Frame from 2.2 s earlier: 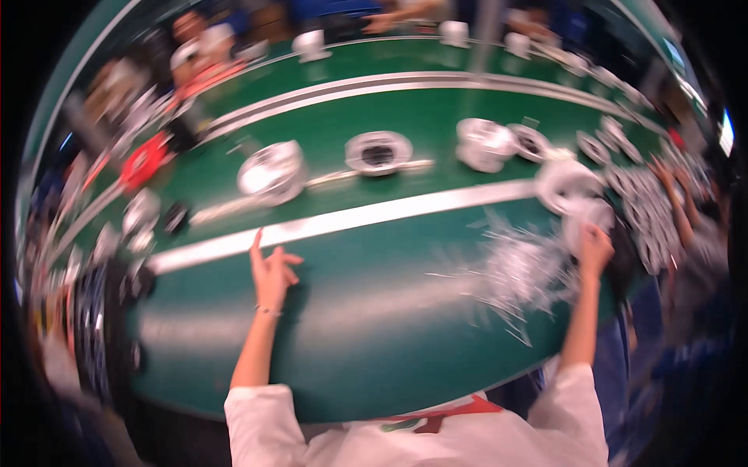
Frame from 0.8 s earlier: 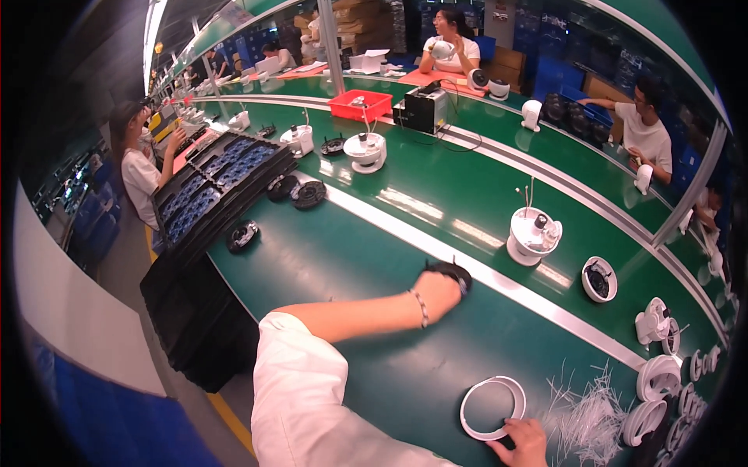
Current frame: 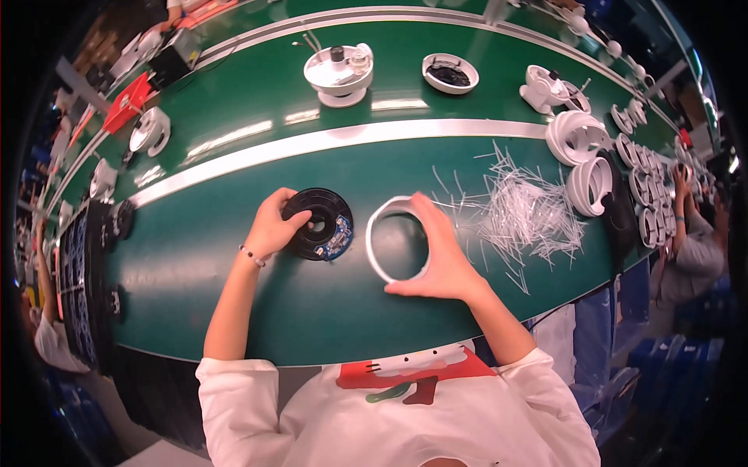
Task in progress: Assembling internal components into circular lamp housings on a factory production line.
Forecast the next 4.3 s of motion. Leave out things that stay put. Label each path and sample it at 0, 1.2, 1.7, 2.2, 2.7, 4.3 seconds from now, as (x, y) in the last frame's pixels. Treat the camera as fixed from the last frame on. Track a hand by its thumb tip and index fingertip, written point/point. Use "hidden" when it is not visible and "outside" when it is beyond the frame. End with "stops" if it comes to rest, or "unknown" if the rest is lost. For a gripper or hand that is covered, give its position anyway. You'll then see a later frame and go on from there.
white plastic housing ring: (400, 239) (384, 220) (382, 216) (398, 190) (337, 102) (314, 83)
black round module with circuit board: (317, 224) (379, 226) (376, 221) (389, 197) (334, 105) (312, 84)
white plastic housing ring: (590, 187) (590, 187) (590, 187) (590, 187) (590, 187) (307, 268)
black round module with circuit board: (116, 304) (116, 304) (116, 304) (116, 304) (116, 304) (171, 253)
left hand: (309, 214)/(304, 202) (337, 196)/(381, 195) (336, 199)/(382, 193) (346, 168)/(381, 167) (311, 97)/(336, 94) (204, 278)/(188, 264)
right hand: (398, 287)/(418, 202) (365, 277)/(397, 185) (351, 261)/(409, 186) (361, 240)/(406, 169) (546, 208)/(575, 187) (341, 310)/(327, 305)

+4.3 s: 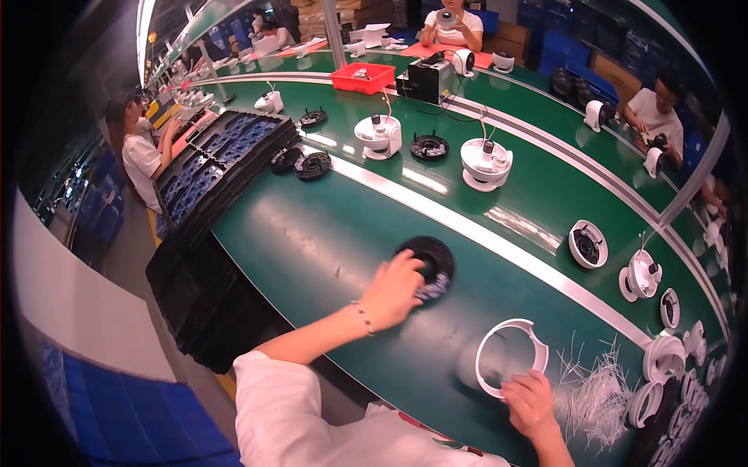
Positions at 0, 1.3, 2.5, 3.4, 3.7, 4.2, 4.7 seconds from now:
white plastic housing ring: (512, 358) (494, 364) (496, 304) (493, 309) (512, 316) (577, 312) (604, 241)
black round module with circuit board: (424, 267) (447, 289) (506, 301) (502, 309) (521, 317) (584, 315) (601, 239)
left hand: (411, 298)/(413, 280) (461, 276)/(456, 261) (474, 264)/(502, 279) (466, 276)/(501, 291) (485, 284)/(513, 297) (552, 260)/(556, 273) (583, 234)/(578, 220)
right hand: (511, 398)/(510, 390) (472, 393)/(522, 338) (447, 328)/(538, 294) (438, 336)/(530, 297) (453, 339)/(546, 306) (541, 363)/(607, 343) (619, 408)/(621, 407)

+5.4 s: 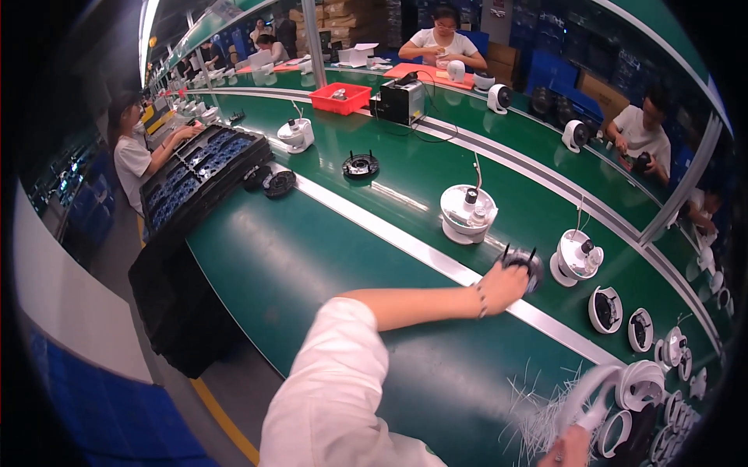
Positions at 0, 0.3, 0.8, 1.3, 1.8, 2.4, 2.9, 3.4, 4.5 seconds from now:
white plastic housing ring: (590, 400) (452, 398) (431, 398) (427, 388) (425, 327) (408, 332) (404, 331) (405, 333) (403, 369)
black round module with circuit board: (520, 270) (451, 302) (436, 303) (421, 298) (419, 321) (407, 331) (402, 330) (405, 333) (401, 369)
left hand: (509, 291)/(516, 279) (449, 323)/(452, 316) (438, 296)/(434, 272) (422, 289)/(422, 273) (412, 317)/(417, 297) (404, 291)/(432, 317) (396, 289)/(430, 318) (398, 306)/(431, 323) (422, 330)/(419, 364)
right hand: (558, 437)/(559, 434) (458, 437)/(454, 431) (411, 419)/(434, 400) (406, 414)/(461, 367) (395, 348)/(482, 330) (374, 357)/(458, 321) (375, 358)/(445, 315) (372, 354)/(445, 320) (435, 401)/(432, 386)

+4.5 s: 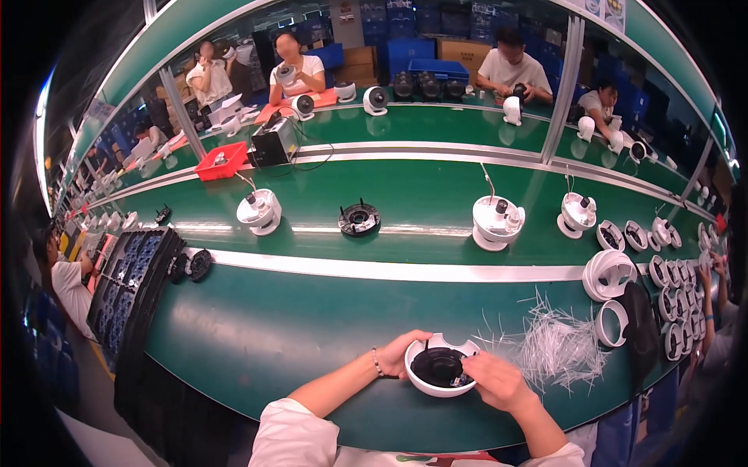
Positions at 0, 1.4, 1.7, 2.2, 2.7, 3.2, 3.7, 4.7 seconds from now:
white plastic housing ring: (442, 365) (492, 217) stops
black round module with circuit board: (441, 367) (491, 218) stops
white plastic housing ring: (611, 323) (609, 313) (624, 311) (443, 361) (429, 345) (434, 321) (417, 334) (418, 334)
black round module with circuit board: (359, 219) (392, 226) (385, 243) (397, 294) (394, 287) (415, 321) (407, 334) (418, 332)
left hand: (429, 332)/(443, 358) (388, 214)/(382, 205) (376, 229)/(374, 222) (383, 281)/(384, 274) (385, 283)/(382, 271) (419, 331)/(413, 307) (400, 308)/(429, 317) (384, 302)/(427, 312)
right hand: (476, 377)/(469, 366) (599, 333)/(604, 332) (598, 330)/(601, 329) (472, 386)/(464, 378) (424, 382)/(451, 319) (427, 348)/(476, 304) (411, 372)/(460, 310) (400, 370)/(437, 307)

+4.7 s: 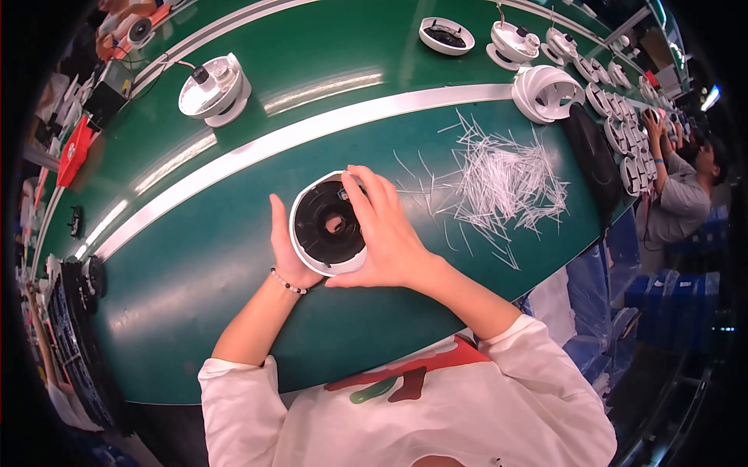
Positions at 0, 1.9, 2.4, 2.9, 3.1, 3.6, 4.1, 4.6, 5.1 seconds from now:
white plastic housing ring: (334, 224) (310, 61) stops
black round module with circuit board: (333, 223) (309, 63) stops
white plastic housing ring: (546, 93) (539, 89) (549, 102) (579, 144) (449, 167) (342, 266) (336, 266) (336, 208) (306, 230)
black round module with circuit board: (96, 276) (96, 276) (92, 273) (97, 283) (122, 250) (222, 239) (240, 218) (308, 215) (294, 231)
left hand: (274, 195)/(336, 181) (115, 226)/(103, 228) (111, 273)/(91, 276) (108, 281)/(104, 279) (142, 259)/(136, 247) (243, 247)/(229, 224) (239, 211)/(236, 190) (300, 248)/(307, 198) (260, 207)/(301, 193)
right hand: (336, 276)/(347, 172) (559, 76)/(561, 73) unknown

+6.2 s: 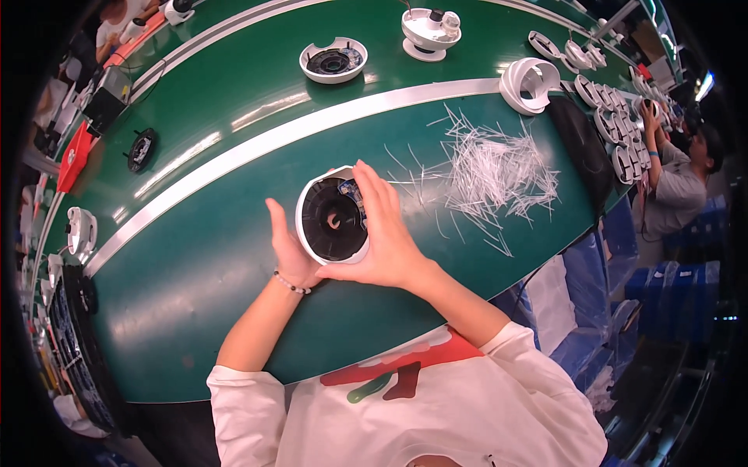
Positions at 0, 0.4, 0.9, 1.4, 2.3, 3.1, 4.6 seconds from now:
white plastic housing ring: (337, 218) (330, 222) (310, 167) (274, 85) (288, 77) stops
black round module with circuit board: (334, 219) (327, 222) (312, 170) (269, 87) (285, 79) stops
white plastic housing ring: (528, 85) (528, 85) (528, 85) (530, 88) (335, 222) (296, 244) (234, 279)
black round module with circuit board: (141, 149) (141, 149) (141, 149) (141, 149) (177, 151) (208, 267) (167, 319)
left hand: (273, 196)/(330, 176) (288, 204)/(332, 187) (260, 162)/(280, 149) (247, 80)/(255, 78) (195, 138)/(191, 127) (231, 246)/(231, 237) (179, 266)/(236, 236)
right hand: (327, 268)/(360, 167) (322, 271)/(353, 171) (351, 221)/(388, 142) (526, 73)/(530, 82) (376, 259)/(367, 257) (307, 286)/(309, 191) (254, 325)/(222, 229)

